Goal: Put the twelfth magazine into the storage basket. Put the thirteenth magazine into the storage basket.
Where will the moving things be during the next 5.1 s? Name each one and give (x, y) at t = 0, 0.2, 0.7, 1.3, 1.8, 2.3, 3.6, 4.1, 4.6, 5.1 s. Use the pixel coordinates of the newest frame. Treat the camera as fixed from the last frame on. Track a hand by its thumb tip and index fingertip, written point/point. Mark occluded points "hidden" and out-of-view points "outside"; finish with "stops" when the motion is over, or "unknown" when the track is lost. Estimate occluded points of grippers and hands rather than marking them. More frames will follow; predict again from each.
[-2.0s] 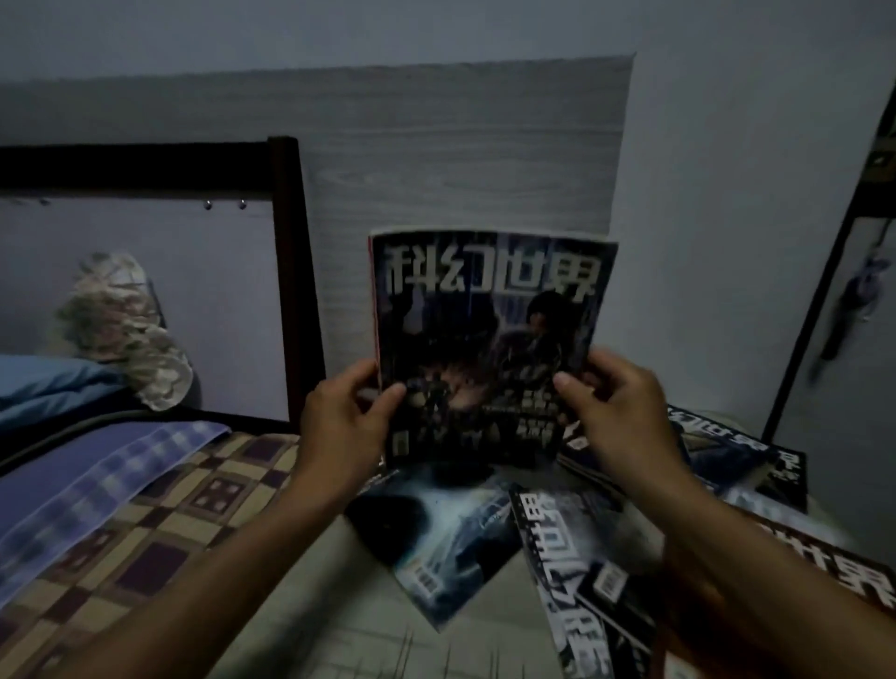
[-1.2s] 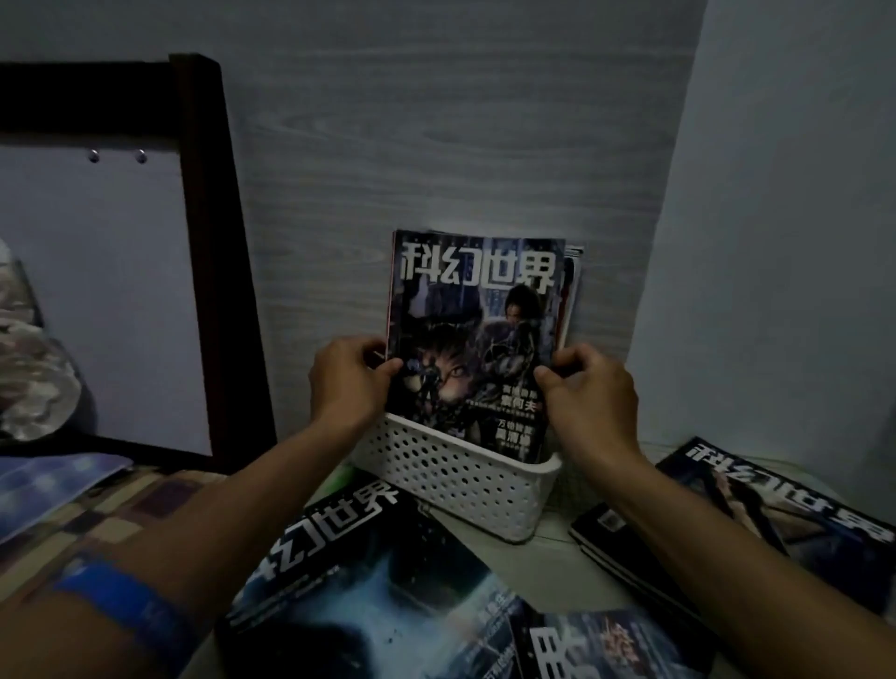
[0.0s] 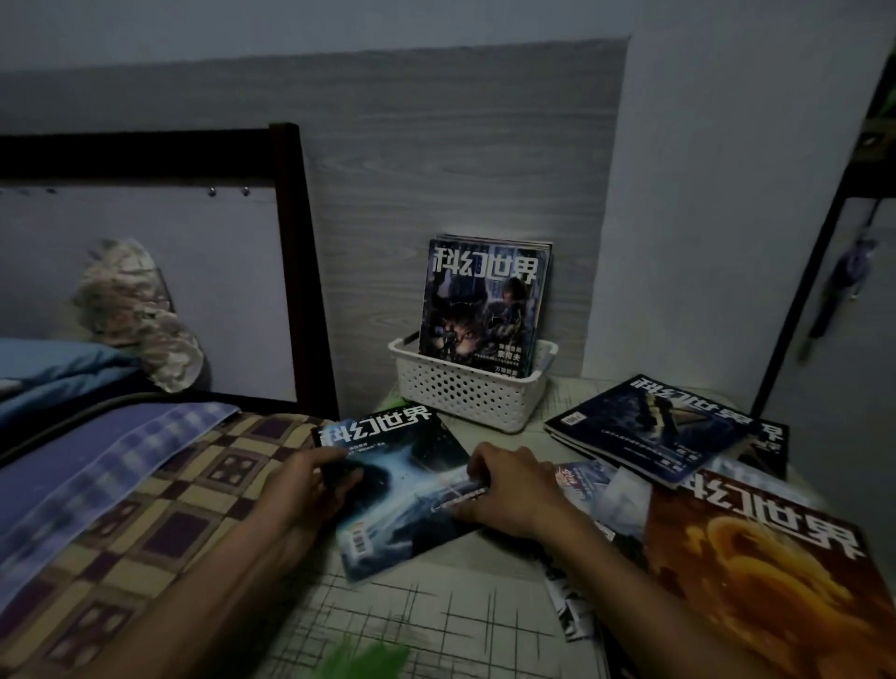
magazine with blue light beam cover: (396, 486) (381, 475) (411, 431) (477, 271) (478, 319) (478, 314) (478, 314) hidden hidden hidden
navy magazine with gold structure cover: (655, 427) (655, 427) (655, 427) (655, 427) (655, 427) (655, 427) (584, 512) (527, 282) (486, 297) (481, 310)
left hand: (356, 463)/(358, 457) (342, 479)/(347, 479) (323, 468)/(339, 438) (408, 297)/(409, 284) (422, 339)/(413, 338) (433, 361)/(432, 365) (517, 489)/(527, 480) (436, 319)/(442, 294) (423, 314)/(423, 308) (437, 358)/(438, 349)
right hand: (446, 507)/(471, 472) (435, 524)/(454, 490) (452, 470)/(453, 447) (525, 281)/(527, 266) (518, 331)/(529, 333) (528, 384)/(530, 384) (670, 536)/(664, 525) (588, 360)/(575, 353) (527, 328)/(530, 322) (549, 353)/(549, 356)

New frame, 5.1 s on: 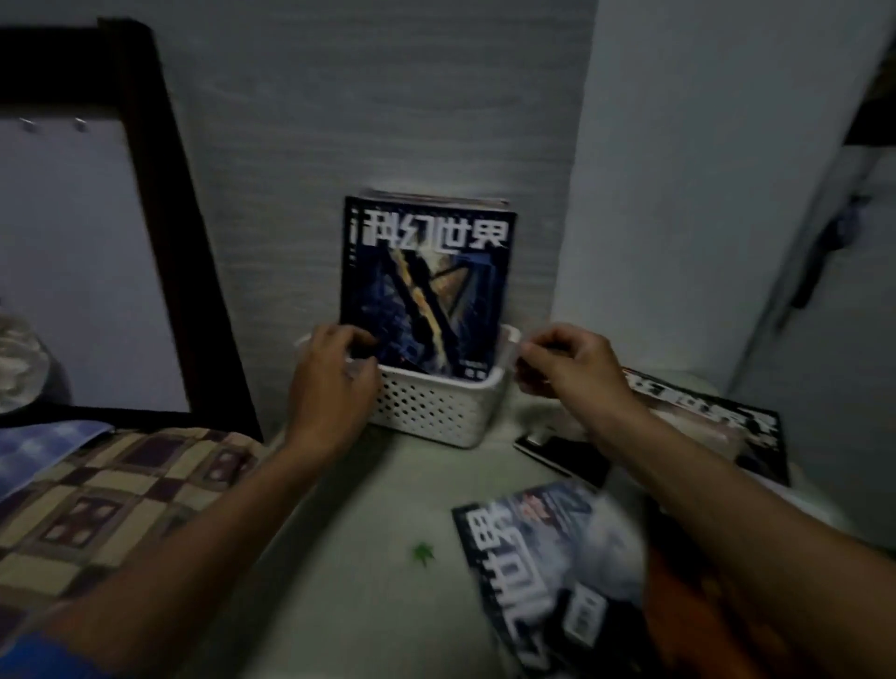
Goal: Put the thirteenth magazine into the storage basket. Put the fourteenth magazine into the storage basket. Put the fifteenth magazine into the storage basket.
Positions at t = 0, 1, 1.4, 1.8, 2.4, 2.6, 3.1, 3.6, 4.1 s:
orange magazine with dragon cover: (728, 609) outside outside (605, 567) (435, 205) (427, 257) (423, 292) (504, 288) (504, 288)
gray magazine with rocket cover: hidden (764, 515) (726, 426) (604, 536) (604, 536) (604, 536) (604, 536) (618, 618) (581, 649)
left hand: (369, 358)/(370, 345) (739, 655)/(697, 574) (681, 575)/(677, 484) (561, 481)/(535, 348) (311, 223)/(313, 195) (344, 241)/(342, 218) (361, 330)/(350, 318) (522, 536)/(496, 499) (496, 576)/(450, 512)
right hand: (517, 347)/(518, 352) outside/(874, 641) (836, 633)/(826, 580) (734, 567)/(699, 541) (538, 247)/(520, 234) (498, 261)/(489, 248) (472, 326)/(506, 296) (671, 555)/(701, 539) (659, 617)/(620, 590)

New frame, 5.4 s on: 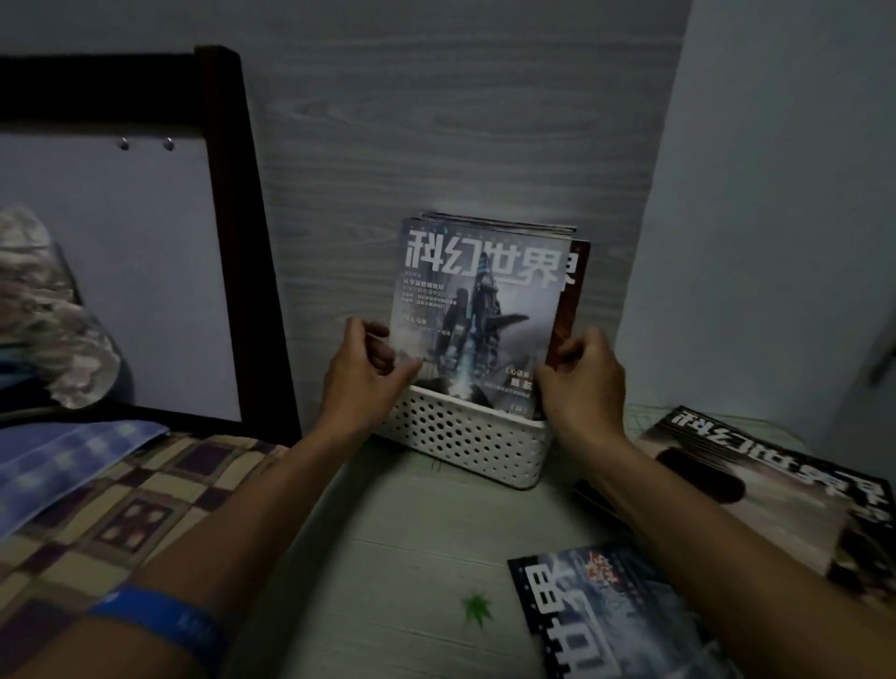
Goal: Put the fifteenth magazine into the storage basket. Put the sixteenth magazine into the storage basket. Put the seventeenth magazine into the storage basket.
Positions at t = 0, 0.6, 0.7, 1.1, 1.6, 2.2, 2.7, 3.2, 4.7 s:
beige magazine with dark sphere cover: (735, 490) (735, 490) (735, 490) (735, 490) (735, 490) outside (611, 498) (499, 302) (541, 312)
left hand: (415, 356)/(394, 337) (444, 445)/(428, 408) (439, 446)/(428, 409) (456, 429)/(442, 396) (575, 569)/(565, 533) (590, 549)/(608, 634) (478, 518)/(497, 518) (407, 323)/(412, 289) outside/(694, 651)
right hand: (536, 357)/(558, 350) (499, 450)/(501, 414) (492, 456)/(502, 418) (500, 435)/(492, 385) (706, 590)/(726, 545) outside (717, 540)/(713, 598) (571, 344)/(558, 358) outside

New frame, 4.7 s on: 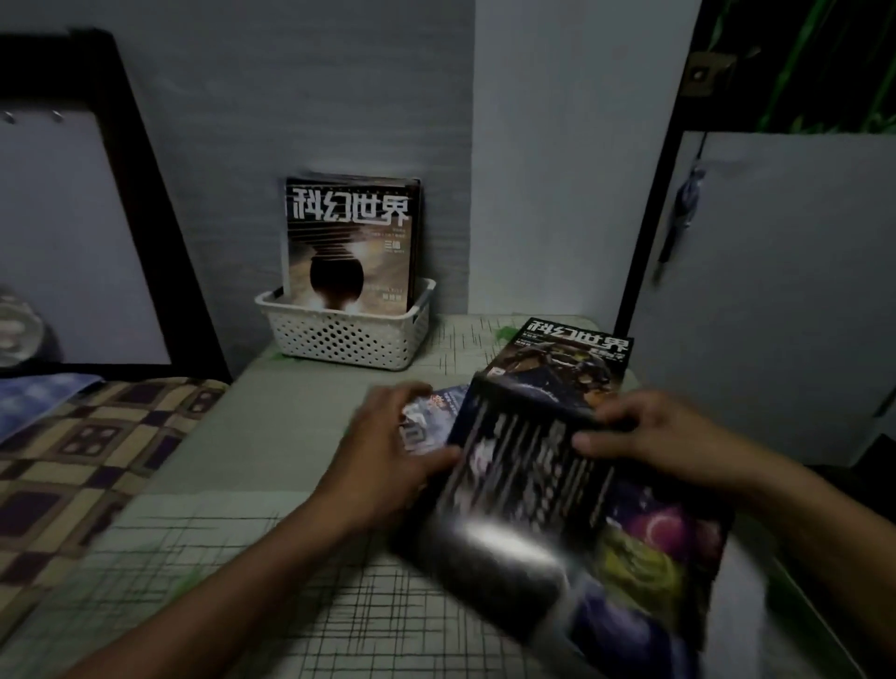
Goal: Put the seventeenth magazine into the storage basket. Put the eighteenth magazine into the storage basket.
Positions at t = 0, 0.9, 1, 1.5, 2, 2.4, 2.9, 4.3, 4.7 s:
purple magazine with spiked crown cover: (560, 539) (367, 330) (348, 319) (338, 221) (344, 251) (344, 251) (344, 251) hidden hidden
blue-gray magazine with cloudy cover: (431, 420) (431, 420) (431, 420) (431, 420) (431, 420) (431, 420) (431, 420) (333, 249) (339, 208)
left hand: (462, 458)/(442, 396) (300, 376)/(290, 340) (293, 365)/(295, 338) (277, 243)/(276, 226) (340, 318)/(340, 300) (337, 350)/(340, 307) (342, 350)/(330, 316) (306, 333)/(304, 296) (293, 251)/(288, 229)
right hand: (567, 449)/(575, 456) (433, 367)/(421, 371) (418, 345)/(401, 338) (392, 246)/(385, 235) (353, 316)/(358, 316) (394, 344)/(373, 325) (390, 358)/(381, 315) (423, 251)/(420, 261) (401, 236)/(401, 230)

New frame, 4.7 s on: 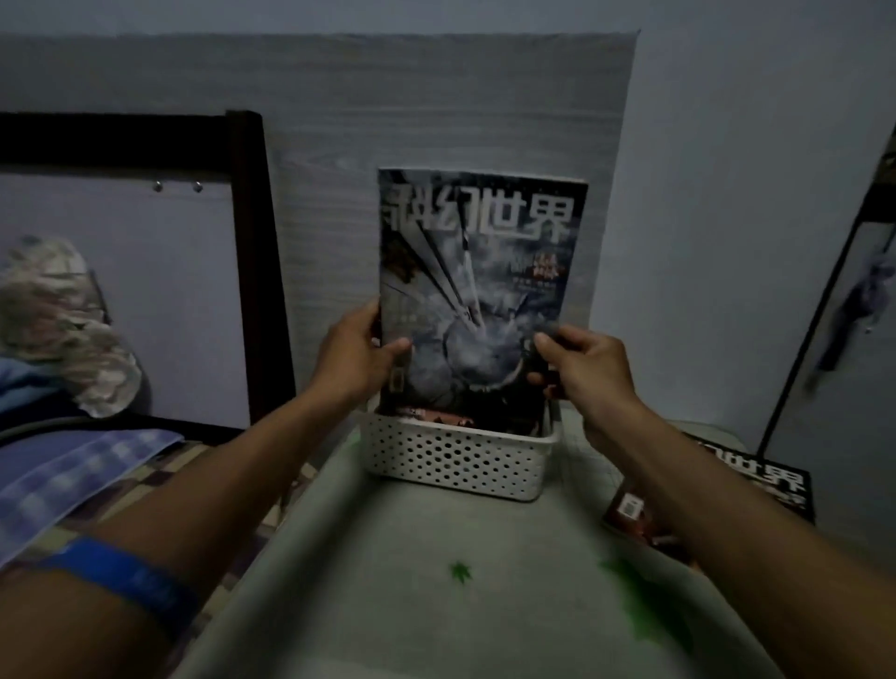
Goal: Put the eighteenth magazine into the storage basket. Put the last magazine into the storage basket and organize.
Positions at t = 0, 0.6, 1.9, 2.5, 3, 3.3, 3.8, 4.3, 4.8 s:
blue-gray magazine with cloudy cover: (473, 301) (474, 348) (474, 348) hidden hidden hidden hidden hidden hidden
black magazine with armored robot cover: (721, 497) (700, 510) (494, 291) (474, 348) (475, 350) (485, 343) (489, 343) (496, 339) (496, 339)
white perforated plastic basket: (456, 454) (456, 454) (456, 454) (456, 454) (456, 454) (456, 454) (456, 454) (476, 429) (491, 412)
stack of magazines: hidden hidden hidden hidden hidden (490, 224) (501, 241) (498, 252) (498, 252)
left hand: (409, 341)/(407, 315) (512, 482)/(525, 465) (431, 337)/(435, 319) (418, 364)/(387, 307) (438, 352)/(420, 325) (443, 355)/(418, 313) (459, 391)/(438, 329) (438, 452)/(404, 376) (468, 397)/(420, 332)
right hand: (536, 335)/(534, 326) (633, 466)/(643, 452) (557, 314)/(552, 291) (500, 340)/(560, 301) (495, 367)/(516, 326) (510, 362)/(544, 297) (507, 373)/(541, 328) (508, 451)/(564, 378) (528, 404)/(586, 363)

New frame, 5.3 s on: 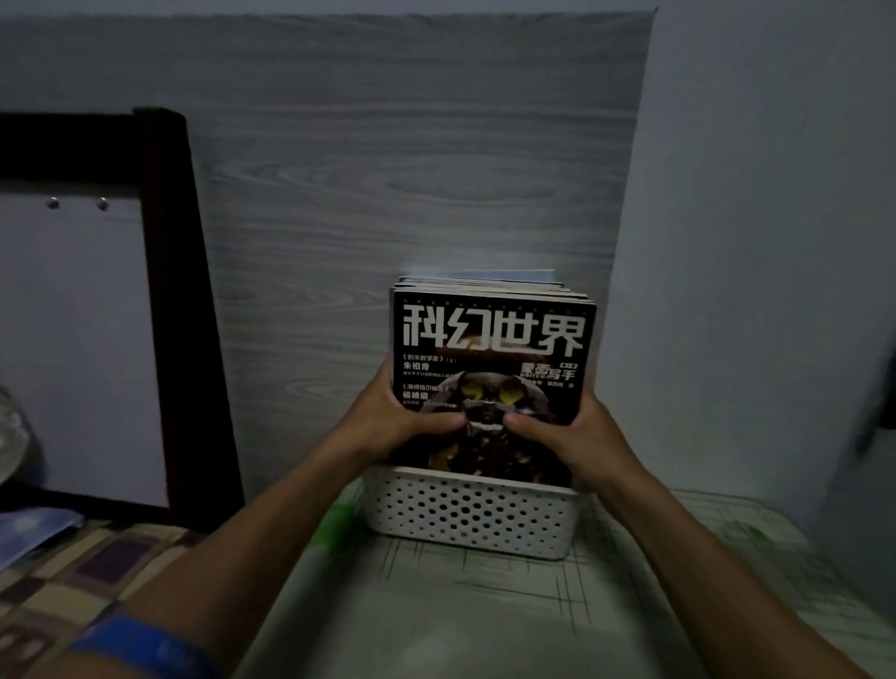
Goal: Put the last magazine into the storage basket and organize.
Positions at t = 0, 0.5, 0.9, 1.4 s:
stack of magazines: (483, 279) (487, 279) (477, 284) (454, 278)
left hand: (462, 425)/(432, 364) (448, 441)/(430, 390) (445, 458)/(433, 402) (440, 455)/(427, 394)
right hand: (503, 423)/(535, 375) (490, 463)/(528, 373) (557, 338)/(578, 315) (482, 276)/(522, 287)

